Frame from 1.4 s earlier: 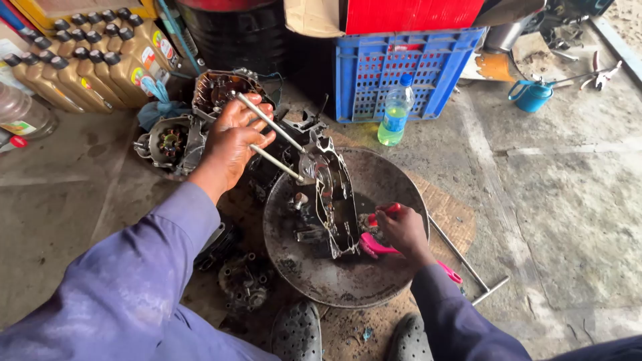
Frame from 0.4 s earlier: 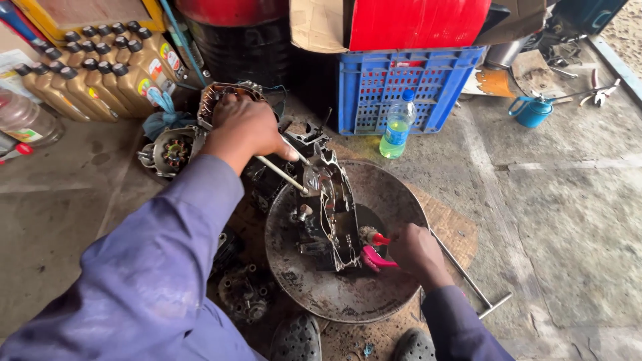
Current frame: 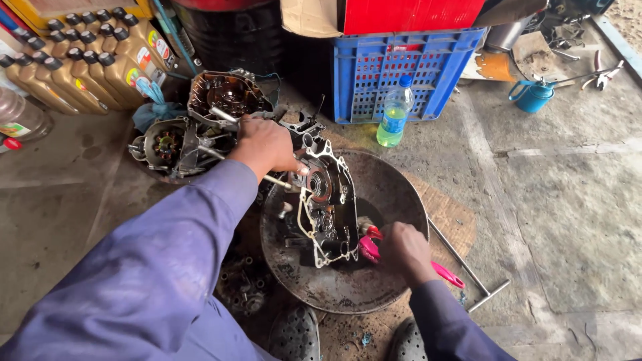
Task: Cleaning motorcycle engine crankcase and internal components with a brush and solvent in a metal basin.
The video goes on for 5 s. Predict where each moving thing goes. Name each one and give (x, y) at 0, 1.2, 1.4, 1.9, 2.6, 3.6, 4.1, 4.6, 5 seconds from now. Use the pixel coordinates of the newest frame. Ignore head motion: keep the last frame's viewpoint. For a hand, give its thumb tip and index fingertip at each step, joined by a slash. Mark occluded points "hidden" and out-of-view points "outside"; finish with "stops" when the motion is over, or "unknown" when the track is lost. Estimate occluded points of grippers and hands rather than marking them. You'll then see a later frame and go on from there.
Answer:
crankcase half with long studs: (323, 201) (339, 230) (339, 228) (330, 226) (319, 208) (306, 201) stops
red-handled round brush: (375, 233) (378, 247) (377, 257) (380, 244) (370, 231) (361, 240) (363, 229) (365, 227) (358, 241)
pink scrub brush with curved handle: (406, 261) (418, 246) (412, 229) (405, 230) stops
left hand: (304, 181)/(272, 149) (363, 219)/(317, 188) (371, 201)/(319, 195) (336, 202)/(301, 196) (312, 165)/(291, 175) (317, 152)/(275, 155) (316, 153)/(289, 158) (315, 155)/(287, 154) (303, 146)/(274, 145)
right hand: (386, 238)/(385, 240) (385, 259)/(383, 252) (381, 264)/(378, 257) (382, 252)/(380, 244) (361, 227)/(363, 223) (350, 238)/(348, 232) (353, 236)/(348, 229) (357, 227)/(352, 223) (345, 236)/(342, 222)

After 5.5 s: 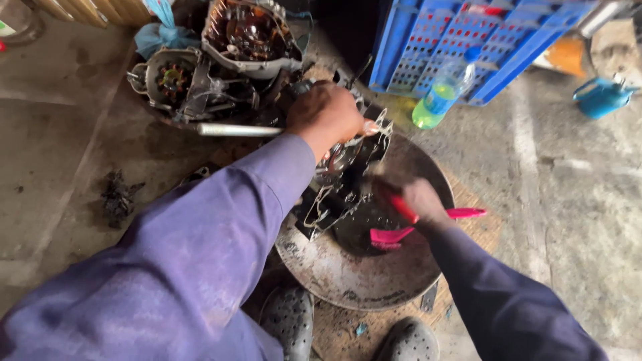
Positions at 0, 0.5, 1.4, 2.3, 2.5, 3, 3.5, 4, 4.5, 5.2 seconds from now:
crankcase half with long studs: (343, 170) (334, 169) (343, 177) (353, 176) (354, 179) (353, 173) (351, 184) (352, 172) stops
red-handled round brush: (394, 199) (388, 205) (386, 219) (414, 223) (394, 225) (387, 217) (385, 227) (387, 208) (381, 221) (373, 227)
left hand: (362, 127)/(336, 115) (359, 115)/(338, 117) (372, 123)/(339, 106) (371, 132)/(337, 125) (379, 143)/(343, 134) (379, 138)/(345, 127) (377, 137)/(352, 127) (382, 141)/(350, 133) (387, 143)/(349, 127) (377, 141)/(350, 127)
right hand: (380, 193)/(374, 176) (391, 200)/(392, 197) (393, 195)/(390, 183) (398, 214)/(398, 215) (378, 221)/(379, 221) (379, 202)/(371, 199) (375, 204)/(369, 200) (370, 197)/(365, 199) (362, 199)/(357, 197) (354, 208)/(344, 212)

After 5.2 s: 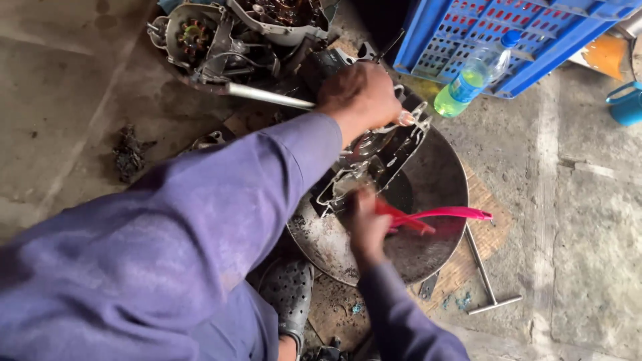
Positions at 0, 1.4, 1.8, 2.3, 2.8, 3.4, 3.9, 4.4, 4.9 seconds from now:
red-handled round brush: (384, 209) (366, 209) (375, 195) (384, 202) (380, 192) (381, 183) (373, 197) (386, 194) (363, 199)
left hand: (404, 117)/(375, 100) (392, 105)/(366, 93) (396, 109)/(365, 96) (390, 107)/(368, 91) (395, 110)/(371, 95) (400, 113)/(359, 95) (407, 119)/(366, 95) (409, 118)/(367, 100) (400, 110)/(360, 100)
right hand: (367, 187)/(356, 190) (350, 191)/(348, 191) (357, 179)/(352, 183) (362, 184)/(350, 197) (359, 179)/(354, 196) (358, 176)/(352, 190) (355, 183)/(354, 199) (359, 178)/(353, 196) (358, 185)/(362, 186)

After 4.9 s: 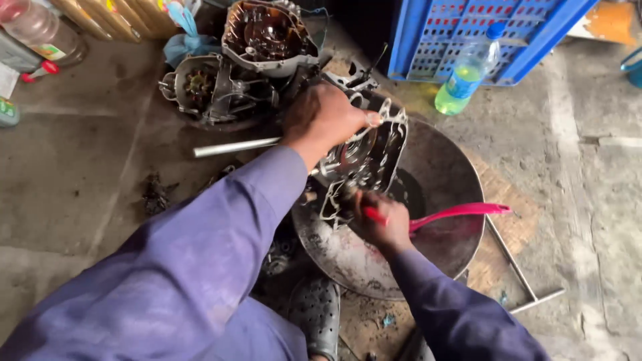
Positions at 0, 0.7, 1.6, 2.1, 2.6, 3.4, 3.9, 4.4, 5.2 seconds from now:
red-handled round brush: (368, 210) (401, 219) (385, 218) (410, 213) (389, 219) (385, 212) (370, 222) (420, 207) (402, 207)
left hand: (380, 122)/(344, 119) (390, 118)/(358, 116) (390, 117)/(356, 123) (391, 123)/(351, 116) (393, 120)/(357, 121) (392, 124)/(353, 111) (382, 121)/(350, 113) (375, 112)/(346, 107) (379, 108)/(345, 95)
right hand: (361, 197)/(366, 198) (391, 217)/(394, 211) (386, 192)/(373, 194) (400, 193)/(385, 187) (388, 190)/(374, 196) (367, 198)/(353, 203) (368, 205)/(371, 206) (417, 196)/(416, 200) (422, 215)/(418, 218)

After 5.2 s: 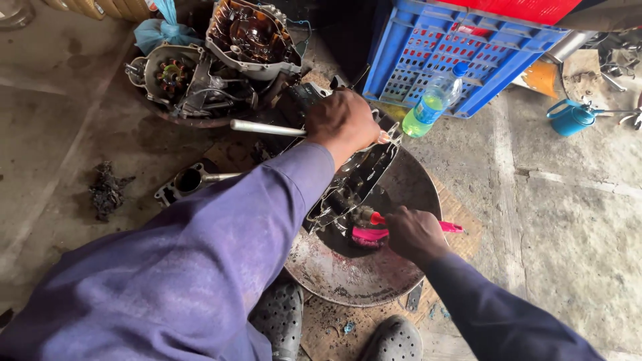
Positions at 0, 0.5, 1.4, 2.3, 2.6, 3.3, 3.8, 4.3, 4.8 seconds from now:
red-handled round brush: (379, 219) (389, 222) (358, 206) (379, 209) (361, 235) (378, 227) (388, 231) (384, 218) (389, 225)
left hand: (375, 125)/(343, 109) (375, 129)/(347, 116) (379, 128)/(345, 120) (383, 130)/(350, 122) (391, 138)/(355, 130) (381, 141)/(361, 129) (380, 135)/(362, 125) (385, 134)/(363, 128) (385, 135)/(356, 131)
right hand: (398, 227)/(393, 229) (387, 242)/(394, 233) (356, 209)/(356, 214) (367, 201)/(367, 201) (342, 223)/(347, 227) (348, 206)/(352, 212) (369, 217)/(364, 214) (367, 210)/(368, 210) (365, 212)/(368, 213)

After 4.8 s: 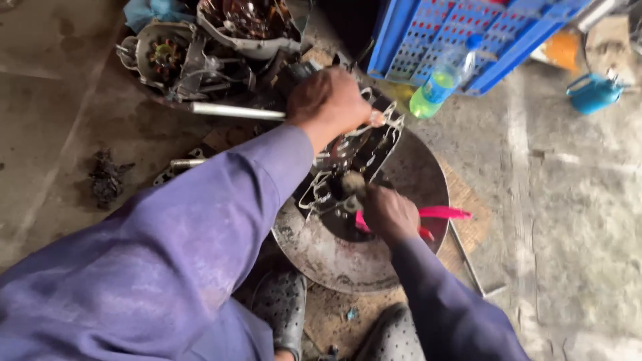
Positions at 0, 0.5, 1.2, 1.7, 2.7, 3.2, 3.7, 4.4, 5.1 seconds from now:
red-handled round brush: (386, 208) (389, 204) (381, 162) (390, 167) (394, 170) (362, 162) (367, 166) (373, 159) (353, 164)
left hand: (380, 111)/(349, 108) (382, 116)/(348, 101) (379, 114)/(339, 99) (376, 107)/(336, 101) (374, 112)/(332, 119) (378, 118)/(339, 101) (377, 107)/(332, 102) (375, 107)/(333, 100) (379, 120)/(341, 115)
right hand: (361, 194)/(365, 196) (380, 197)/(377, 199) (371, 171)/(374, 147) (362, 152)/(364, 136) (384, 170)/(394, 156) (361, 154)/(348, 164) (367, 178)/(359, 152) (368, 166)/(370, 153) (349, 175)/(350, 162)

